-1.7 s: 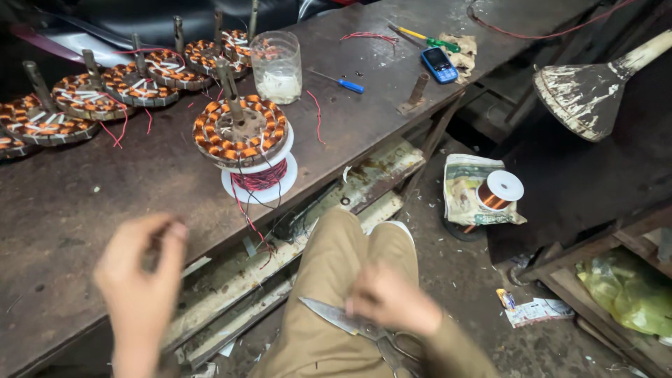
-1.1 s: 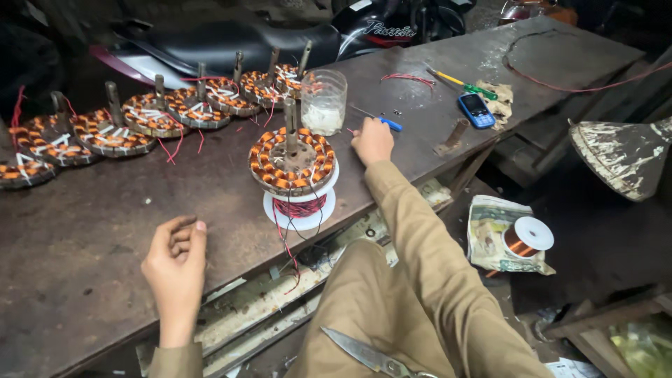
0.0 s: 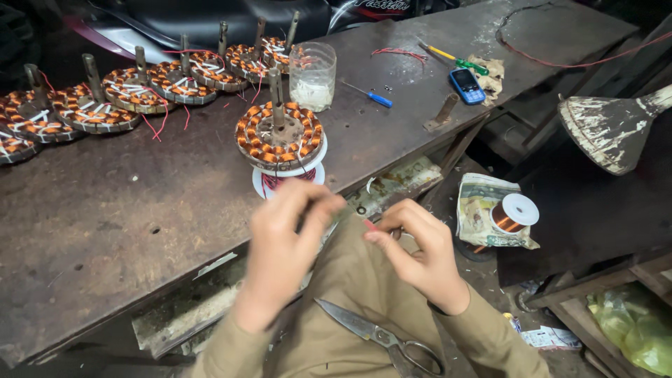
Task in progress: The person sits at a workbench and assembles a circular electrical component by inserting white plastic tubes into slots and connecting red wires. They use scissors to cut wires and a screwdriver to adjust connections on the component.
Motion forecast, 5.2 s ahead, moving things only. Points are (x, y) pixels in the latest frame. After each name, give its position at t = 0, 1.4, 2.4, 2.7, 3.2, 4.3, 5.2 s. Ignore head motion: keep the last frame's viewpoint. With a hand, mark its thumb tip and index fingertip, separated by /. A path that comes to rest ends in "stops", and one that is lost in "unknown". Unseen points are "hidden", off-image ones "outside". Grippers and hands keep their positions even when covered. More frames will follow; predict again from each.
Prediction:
short red wire: (371, 226) (341, 140) (323, 139) (312, 130) (328, 131) (331, 136) (334, 137)
left hand: (327, 203)/(326, 199) (287, 160)/(284, 153) (293, 165)/(291, 151) (292, 170)/(287, 165) (288, 166)/(287, 167) (289, 162)/(282, 161) (296, 175)/(292, 166)
right hand: (373, 234)/(384, 230) (335, 185)/(337, 178) (304, 171)/(307, 165) (302, 164)/(298, 155) (305, 164)/(305, 162) stops

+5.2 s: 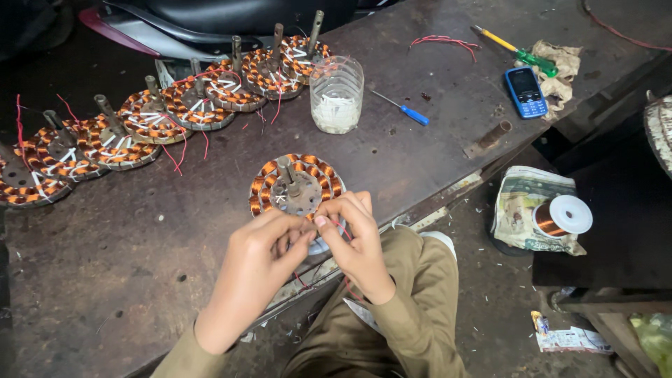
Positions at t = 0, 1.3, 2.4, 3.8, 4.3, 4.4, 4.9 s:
large metal scissors: (363, 314) (363, 314) (363, 314) (363, 314) (403, 337) (406, 338) (412, 307)
left hand: (309, 237)/(306, 224) (308, 216)/(302, 208) (309, 231)/(302, 225) (313, 221)/(304, 216) (305, 221)/(301, 216) (306, 225)/(303, 216) (299, 227)/(293, 217)
right hand: (319, 223)/(321, 219) (322, 223)/(323, 221) (320, 222)/(323, 222) (341, 237)/(341, 217) (427, 368)/(430, 358) (433, 372)/(436, 361) (434, 373)/(432, 348)

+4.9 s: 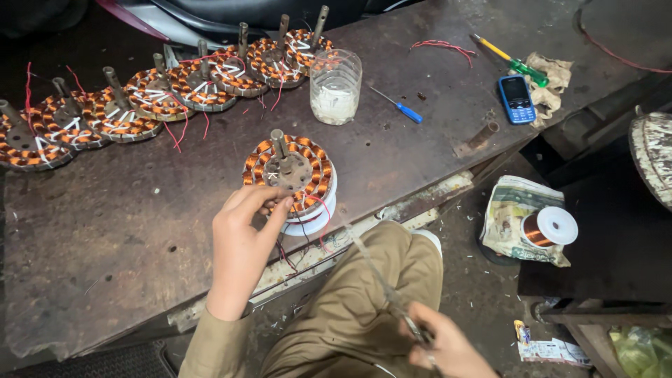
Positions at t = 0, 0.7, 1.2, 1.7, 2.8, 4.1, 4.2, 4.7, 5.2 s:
large metal scissors: (393, 297) (342, 277) (354, 298) (378, 309) (333, 308) stops
white plastic tube: hidden hidden hidden hidden hidden hidden hidden (371, 100) (365, 336)
left hand: (287, 203)/(282, 193) (285, 206)/(280, 199) (272, 195)/(272, 184) (303, 205)/(292, 195) (312, 190)/(298, 195) (282, 302)/(291, 292) (272, 286)/(284, 278) (291, 232)/(293, 229) (285, 277)/(264, 257)
right hand: (408, 361)/(408, 338) (339, 323)/(369, 317) (357, 343)/(381, 332) (407, 341)/(407, 318) (329, 206)/(334, 211) (332, 94)/(337, 83) (329, 82)/(332, 76) (377, 83)/(390, 96) (379, 313)/(368, 314)

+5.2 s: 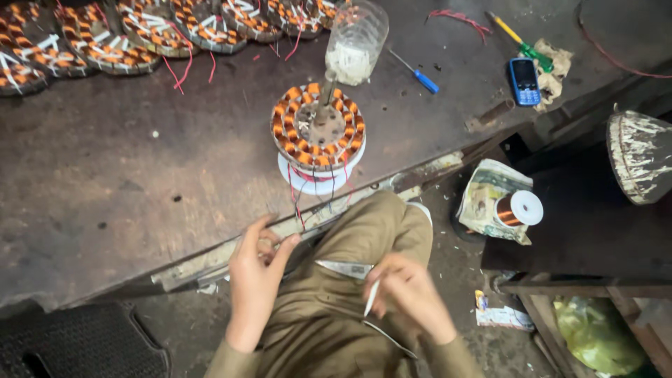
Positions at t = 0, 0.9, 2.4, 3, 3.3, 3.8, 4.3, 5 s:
white plastic tube: (371, 298) (395, 252) (376, 258) (377, 237) (378, 241) (380, 242) (383, 241) (372, 240)
left hand: (295, 239)/(273, 218) (346, 235)/(351, 230) (342, 227)/(337, 212) (337, 230)/(331, 214) (337, 229)/(330, 215) (339, 230)/(332, 215) (344, 234)/(334, 221) (335, 230)/(338, 223)
right hand: (384, 278)/(374, 278) (396, 249)/(400, 254) (381, 242)/(367, 245) (371, 241)/(377, 235) (372, 243)/(379, 239) (375, 246)/(382, 240) (378, 243)/(385, 239) (370, 231)/(381, 225)

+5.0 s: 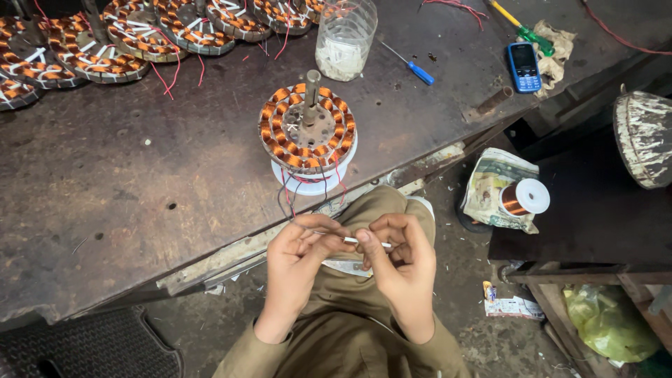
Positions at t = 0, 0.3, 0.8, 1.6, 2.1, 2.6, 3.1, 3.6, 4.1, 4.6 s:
white plastic tube: (366, 243) (360, 239) (355, 229) (336, 216) (317, 211) (348, 196) (335, 180) (337, 171) (328, 168) (326, 165)
left hand: (329, 233)/(332, 225) (329, 229)/(346, 223) (323, 221)/(347, 211) (322, 197)/(301, 161) (298, 178)/(306, 161) (305, 176)/(304, 166) (303, 173)/(304, 166) (305, 174)/(304, 168) (306, 171)/(302, 152) (302, 173)/(298, 147)
right hand: (364, 234)/(375, 227) (360, 231)/(369, 223) (343, 226)/(361, 218) (343, 247)/(353, 227) (315, 229)/(322, 218) (341, 199)/(341, 191) (336, 185)/(332, 178) (335, 171)/(340, 174) (327, 168)/(340, 169) (327, 168)/(339, 162)

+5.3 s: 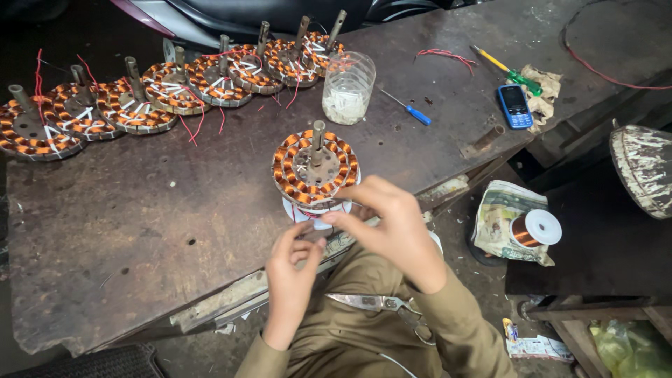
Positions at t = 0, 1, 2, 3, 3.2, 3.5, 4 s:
white plastic tube: hidden hidden (463, 206) (411, 291) (410, 281) (390, 273) (364, 252)
left hand: (321, 242)/(311, 224) (333, 287)/(334, 281) (366, 281)/(359, 269) (375, 288)/(367, 268) (360, 271)/(372, 266) (355, 254)/(385, 251) (345, 237)/(354, 238)
right hand: (335, 213)/(342, 198) (346, 104)/(343, 101) (451, 206)/(457, 201) (405, 293)/(405, 289) (405, 282)/(406, 280) (386, 274)/(389, 272) (396, 275)/(400, 303)

